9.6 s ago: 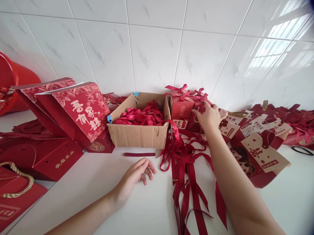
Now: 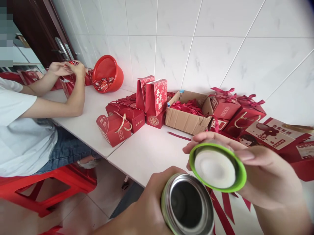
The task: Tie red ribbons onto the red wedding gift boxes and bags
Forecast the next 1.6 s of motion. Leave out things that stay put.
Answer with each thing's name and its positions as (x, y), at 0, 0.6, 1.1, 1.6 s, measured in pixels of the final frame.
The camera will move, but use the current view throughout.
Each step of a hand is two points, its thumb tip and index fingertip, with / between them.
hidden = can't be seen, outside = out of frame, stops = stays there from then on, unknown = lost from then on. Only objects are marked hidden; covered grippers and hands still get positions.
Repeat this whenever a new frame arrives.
green thermos bottle: (185, 208) (211, 222) outside hidden
steel and green thermos lid: (217, 167) (244, 155) (255, 166) (280, 167)
left hand: outside/(194, 195) (217, 232)/(225, 211) outside unknown
right hand: (226, 152)/(197, 143) (252, 135)/(222, 139) (264, 142)/(218, 133) (280, 138)/(239, 127)

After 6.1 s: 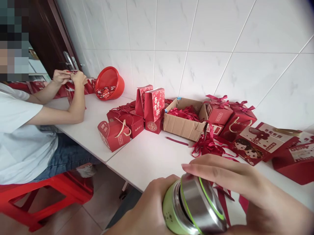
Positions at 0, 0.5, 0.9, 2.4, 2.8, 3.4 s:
green thermos bottle: (176, 210) (173, 215) (171, 211) (171, 225) (170, 224) (173, 222)
steel and green thermos lid: (202, 202) (194, 210) (192, 210) (192, 223) (193, 220) (193, 213)
left hand: outside/(189, 200) outside/(190, 203) outside/(181, 209) outside/(197, 209) outside/(195, 211) outside/(194, 209)
right hand: outside/(196, 169) (204, 225)/(175, 193) (200, 219)/(176, 232) outside/(175, 196) outside/(180, 197) outside/(184, 226)

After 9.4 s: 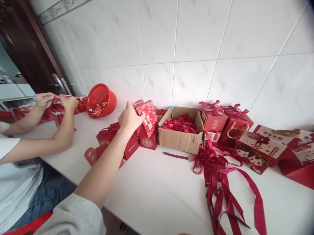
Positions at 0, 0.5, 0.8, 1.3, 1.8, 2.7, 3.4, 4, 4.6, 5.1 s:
red floral gift bag with Chinese characters: (148, 117) (175, 110) (200, 103) (187, 132) (189, 139) (187, 135) (197, 128) (194, 127) (198, 139) (199, 140)

